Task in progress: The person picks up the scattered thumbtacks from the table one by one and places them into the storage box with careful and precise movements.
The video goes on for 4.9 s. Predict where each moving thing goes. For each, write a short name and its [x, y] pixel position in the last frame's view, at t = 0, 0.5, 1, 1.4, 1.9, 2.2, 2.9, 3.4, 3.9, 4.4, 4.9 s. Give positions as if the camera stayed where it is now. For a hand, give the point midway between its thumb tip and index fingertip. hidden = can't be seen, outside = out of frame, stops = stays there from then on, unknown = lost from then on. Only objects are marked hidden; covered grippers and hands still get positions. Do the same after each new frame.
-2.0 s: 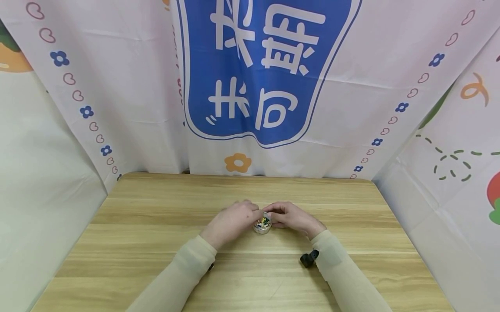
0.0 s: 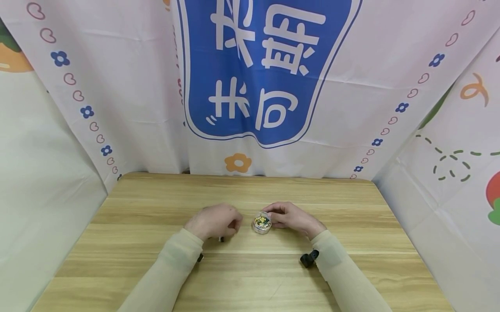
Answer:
white thumbtack: hidden hidden hidden hidden [216, 235] [216, 235] [217, 234] [226, 226] [242, 217] hidden hidden
left hand: [226, 232] [240, 223] [252, 221] [247, 219] [223, 223] [212, 230] [208, 235] [218, 228] [236, 219] [250, 219] [243, 217]

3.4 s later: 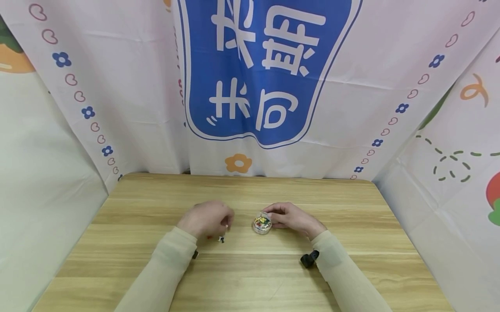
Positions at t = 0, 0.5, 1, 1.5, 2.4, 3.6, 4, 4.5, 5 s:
white thumbtack: [227, 226] [242, 217] hidden hidden hidden hidden hidden hidden hidden
red thumbtack: [209, 237] hidden hidden hidden hidden [233, 226] [250, 220] [258, 219] hidden
left hand: [218, 228] [236, 219] [250, 219] [243, 217] [205, 233] [224, 227] [242, 221] [254, 218] [237, 225]

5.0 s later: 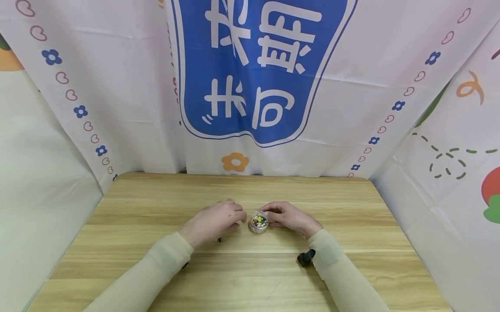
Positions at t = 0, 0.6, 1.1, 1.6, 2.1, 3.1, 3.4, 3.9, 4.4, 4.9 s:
white thumbtack: hidden hidden hidden hidden [229, 230] [255, 219] hidden hidden hidden hidden
black thumbtack: [220, 240] [220, 240] [220, 240] [220, 240] [220, 240] [220, 240] [220, 240] [220, 240] [220, 241] [232, 231]
left hand: [234, 224] [214, 234] [210, 239] [210, 238] [219, 231] [247, 223] [234, 227] [213, 234] [211, 242] [224, 233]

